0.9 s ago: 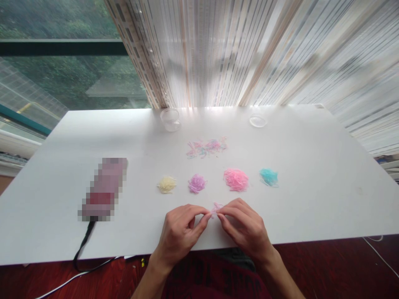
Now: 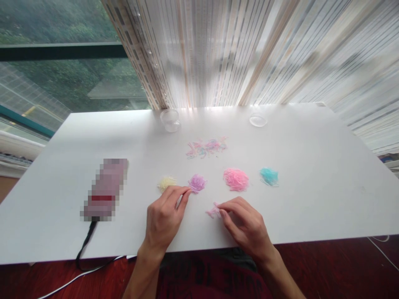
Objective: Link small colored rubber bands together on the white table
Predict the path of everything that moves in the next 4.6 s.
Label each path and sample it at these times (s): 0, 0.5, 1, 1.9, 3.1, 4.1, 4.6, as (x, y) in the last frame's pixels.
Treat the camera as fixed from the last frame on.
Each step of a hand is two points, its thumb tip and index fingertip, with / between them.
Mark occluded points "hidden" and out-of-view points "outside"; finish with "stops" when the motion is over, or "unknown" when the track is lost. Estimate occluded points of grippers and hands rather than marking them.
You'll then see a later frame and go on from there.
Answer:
left hand: (188, 193)/(190, 191) (191, 195)/(196, 188) (205, 212)/(209, 212) (206, 218)/(212, 217) (207, 214)/(208, 214) (188, 184)/(190, 181) (210, 211)/(211, 210)
right hand: (223, 210)/(217, 210) (226, 208)/(219, 206) (216, 217)/(213, 211) (219, 216)/(216, 216) (221, 214)/(218, 214) (224, 212)/(220, 213) (226, 205)/(219, 202)

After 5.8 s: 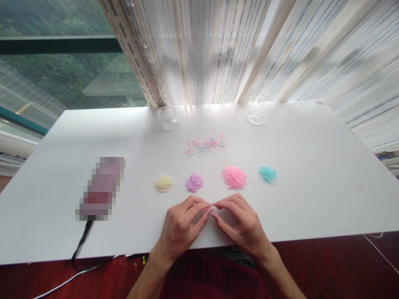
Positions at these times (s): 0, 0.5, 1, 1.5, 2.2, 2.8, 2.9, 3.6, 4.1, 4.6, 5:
left hand: (208, 210)/(212, 208) (208, 211)/(212, 209) (208, 213)/(212, 212) (207, 212)/(211, 212) (206, 210)/(210, 211) (206, 211)/(210, 210) (206, 211)/(209, 207) (198, 209)/(200, 203) (201, 208)/(203, 207) (207, 209)/(209, 208) (206, 210)/(211, 208)
right hand: (217, 213)/(214, 207) (217, 211)/(215, 210) (217, 212)/(215, 212) (219, 211)/(216, 213) (220, 211)/(216, 213) (221, 210)/(217, 210) (228, 204)/(225, 206) (246, 192)/(242, 190) (220, 207)/(217, 204) (220, 210)/(215, 206) (219, 210)/(215, 208)

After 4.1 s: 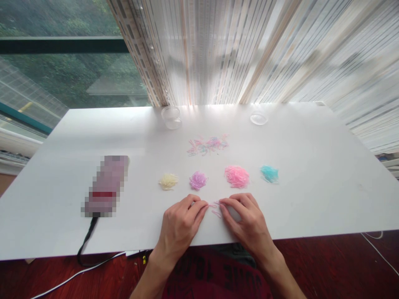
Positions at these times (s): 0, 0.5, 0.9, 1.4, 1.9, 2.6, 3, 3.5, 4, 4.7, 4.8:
left hand: (205, 206)/(206, 205) (211, 207)/(213, 205) (210, 208)/(215, 206) stops
right hand: (224, 205)/(220, 202) (223, 208)/(219, 204) (223, 208)/(219, 205) (223, 208)/(219, 201) (223, 209)/(219, 204) (223, 211)/(219, 208) (223, 210)/(219, 211) (224, 211)/(221, 212) stops

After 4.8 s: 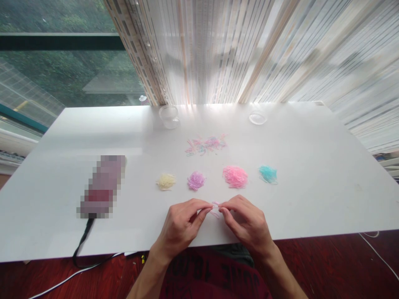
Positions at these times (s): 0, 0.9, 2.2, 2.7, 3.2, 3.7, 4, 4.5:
left hand: (208, 210)/(213, 209) (210, 211)/(212, 210) (210, 211)/(211, 212) (200, 199)/(201, 199) (207, 206)/(210, 206) (208, 207)/(211, 204) (208, 208)/(212, 203) (205, 205)/(208, 207)

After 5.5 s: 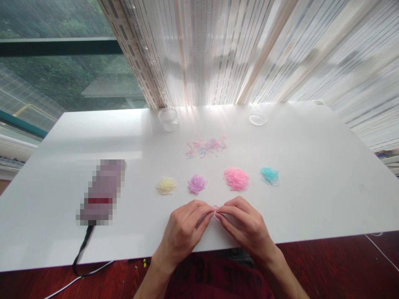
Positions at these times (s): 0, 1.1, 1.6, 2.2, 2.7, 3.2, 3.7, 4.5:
right hand: (221, 213)/(215, 211) (247, 183)/(243, 180) (227, 212)/(223, 207) (224, 209)/(220, 210) (225, 211)/(221, 211) (222, 216)/(217, 210) (224, 215)/(220, 214) (224, 215)/(219, 214)

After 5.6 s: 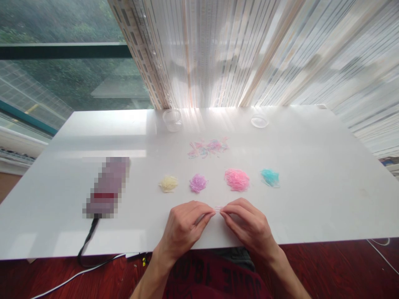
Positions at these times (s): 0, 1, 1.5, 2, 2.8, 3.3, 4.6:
left hand: (212, 213)/(215, 215) (191, 189)/(191, 189) (209, 210)/(209, 204) (211, 213)/(215, 213) (212, 214)/(217, 214) (213, 215)/(219, 216) (211, 214)/(215, 210)
right hand: (226, 212)/(221, 214) (225, 211)/(221, 208) (224, 209)/(219, 208) (221, 214)/(216, 207) (223, 213)/(219, 211) (223, 215)/(220, 215) (227, 213)/(225, 215)

